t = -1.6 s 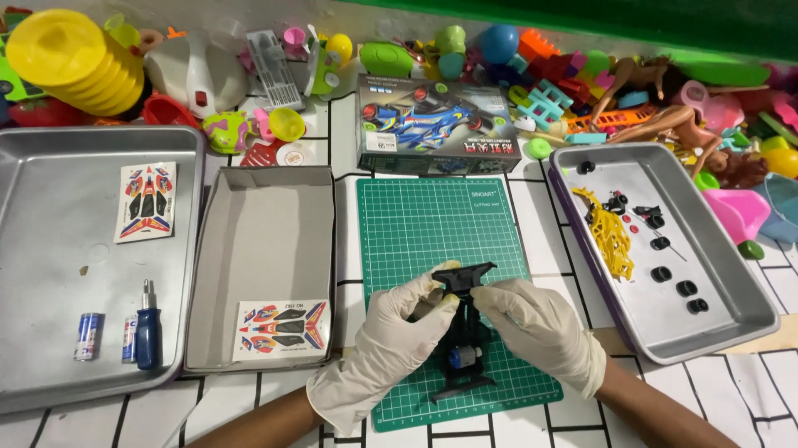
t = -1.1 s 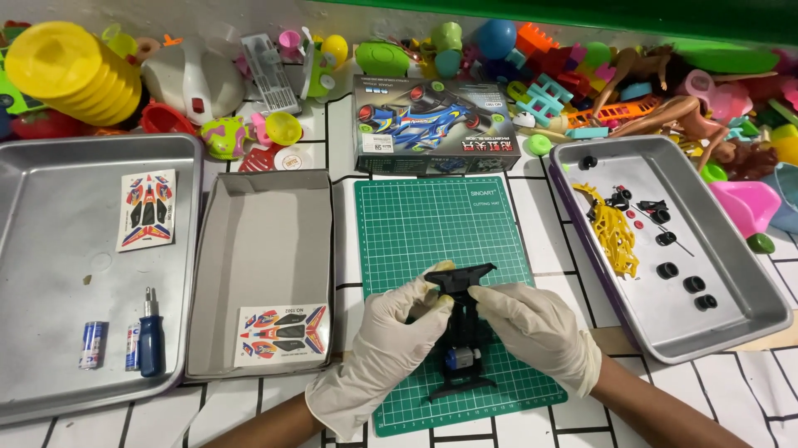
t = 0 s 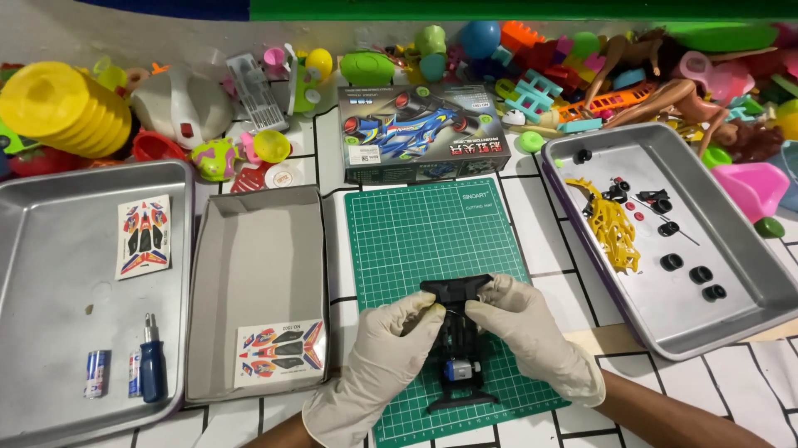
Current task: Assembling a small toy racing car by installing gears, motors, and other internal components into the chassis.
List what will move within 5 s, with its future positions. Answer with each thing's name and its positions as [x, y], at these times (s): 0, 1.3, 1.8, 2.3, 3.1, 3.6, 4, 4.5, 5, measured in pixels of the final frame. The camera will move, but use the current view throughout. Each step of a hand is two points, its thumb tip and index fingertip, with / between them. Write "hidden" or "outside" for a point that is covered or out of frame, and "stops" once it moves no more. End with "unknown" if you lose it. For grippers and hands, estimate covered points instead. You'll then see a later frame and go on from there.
yellow car body shell: [614, 234] [614, 234] [614, 234] [614, 234] [614, 234] [614, 234] [614, 234] [618, 233] [637, 233]
left hand: [443, 315]/[441, 295] [450, 321]/[447, 298] [409, 298]/[443, 323] [447, 319]/[444, 325] [436, 313]/[430, 303] [410, 305]/[406, 323] [425, 315]/[427, 302] [423, 310]/[426, 300] [427, 312]/[427, 294]
right hand: [469, 309]/[468, 293] [465, 310]/[461, 282] [468, 307]/[460, 287] [456, 322]/[450, 300] [612, 202]/[613, 179] [663, 217]/[672, 207] [634, 213]/[649, 225] [610, 253]/[637, 214] [655, 263]/[666, 207]

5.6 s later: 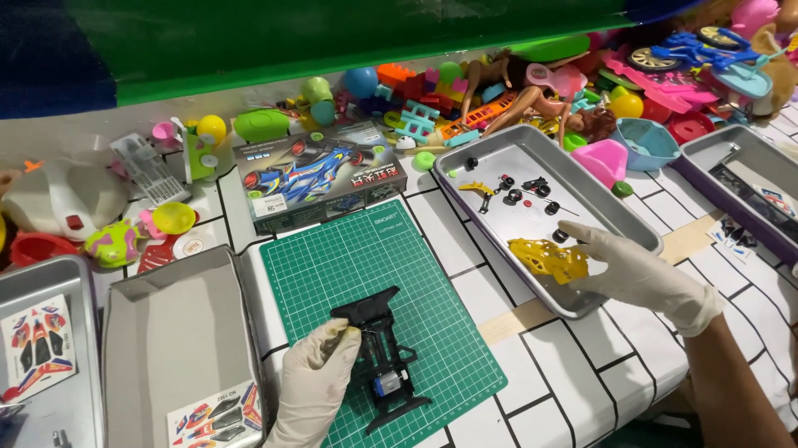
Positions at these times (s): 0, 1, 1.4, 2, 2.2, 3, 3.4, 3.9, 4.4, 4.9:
small yellow spoiler piece: [476, 189] [468, 185] [466, 163] [520, 181] [517, 206] [520, 224] stops
left hand: [355, 345]/[347, 322] [359, 343]/[349, 318] [368, 343]/[358, 322] [365, 345]/[360, 330] [366, 343]/[366, 336] [363, 346]/[354, 330] [359, 348]/[353, 331] [356, 346]/[348, 328] [352, 349]/[340, 325] [353, 354]/[339, 327]
right hand: [574, 283]/[559, 221] [477, 185]/[476, 189] [479, 176]/[468, 185] [536, 177]/[525, 181] [531, 200]/[522, 204] [501, 193]/[484, 192] [489, 207]/[481, 211] [511, 180]/[507, 193] [555, 179]/[549, 177] [545, 190]/[545, 185]

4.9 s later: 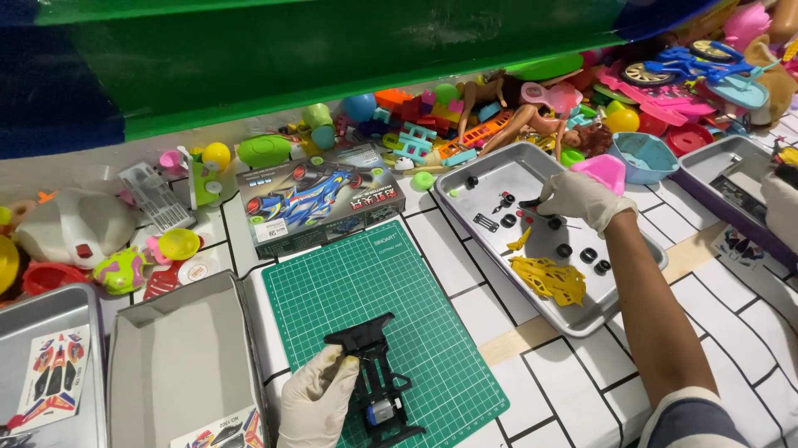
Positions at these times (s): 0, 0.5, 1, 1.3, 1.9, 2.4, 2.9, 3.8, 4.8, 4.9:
left hand: [352, 377]/[338, 349] [348, 361]/[350, 347] [343, 364]/[347, 349] [340, 366]/[341, 347] [340, 365]/[339, 348] [339, 361]/[340, 346] [327, 361]/[334, 345] [345, 366]/[340, 348] [334, 351]/[332, 384] [325, 352]/[321, 392]
right hand: [540, 208]/[541, 202] [542, 206]/[541, 199] [556, 200]/[553, 207] [553, 192]/[547, 195] [575, 184]/[573, 197] [556, 194]/[543, 192] [540, 207]/[537, 200] [557, 203]/[545, 200] [589, 260]/[583, 262] [587, 257]/[582, 259]

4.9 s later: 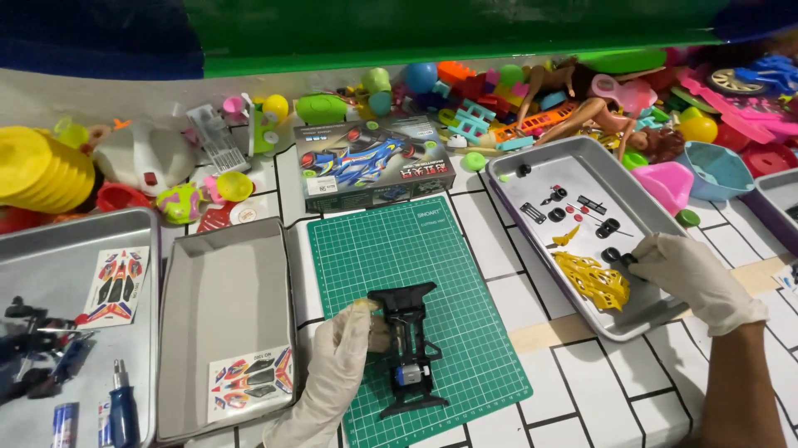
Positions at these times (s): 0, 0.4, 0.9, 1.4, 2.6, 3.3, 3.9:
small black gear cover: [591, 204] [591, 204] [597, 201] [493, 257] [397, 296] [405, 279] [403, 292]
left hand: [365, 307]/[356, 343] [390, 324]/[384, 308] [386, 329]/[380, 306] [394, 321]/[389, 307] [403, 326]/[399, 306] stops
right hand: [641, 263]/[634, 265] [613, 256]/[604, 258] [605, 209]/[600, 207] [498, 269]/[505, 265] [432, 304]/[420, 299] [426, 298]/[417, 288] [418, 305]/[423, 286]

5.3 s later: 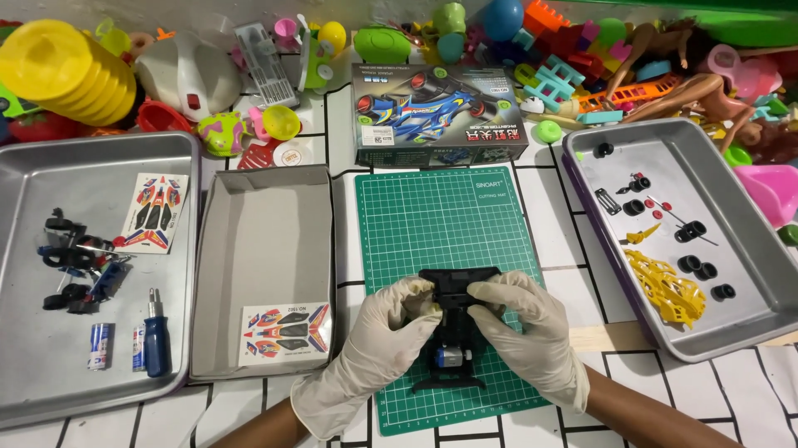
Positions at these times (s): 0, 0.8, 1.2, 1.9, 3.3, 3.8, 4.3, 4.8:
black toy car chassis with motor: [454, 331] [457, 335] [455, 340] [458, 340] [461, 338] [439, 319] [454, 306] [452, 295]
left hand: [439, 315]/[439, 289] [450, 323]/[450, 291] [443, 315]/[439, 295] [444, 313]/[445, 299] [439, 306]/[450, 293] [419, 292]/[411, 284] [432, 300]/[428, 275] [438, 303]/[422, 280]
right hand: [472, 305]/[475, 289] [475, 308]/[477, 295] [470, 313]/[475, 299] [483, 310]/[487, 314] [482, 306]/[493, 311] [462, 315]/[464, 288] [450, 340]/[453, 273] [469, 328]/[464, 272]

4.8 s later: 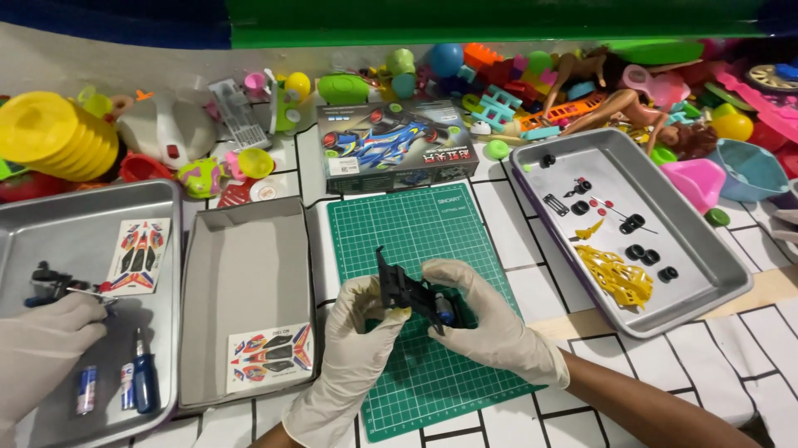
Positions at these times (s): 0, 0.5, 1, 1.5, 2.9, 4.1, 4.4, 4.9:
black toy car chassis with motor: [418, 297] [413, 299] [413, 289] [412, 277] [412, 281] [417, 286] stops
left hand: [407, 307]/[390, 288] [380, 306]/[384, 279] [374, 294]/[365, 249] [367, 291]/[341, 243] [389, 300]/[356, 251] [397, 303]/[384, 266] stops
right hand: [435, 325]/[426, 274] [433, 324]/[428, 294] [444, 309]/[429, 287] [477, 256]/[478, 231] [572, 212]/[545, 196] [426, 300]/[409, 262] [431, 291]/[408, 266] [425, 296]/[408, 269]

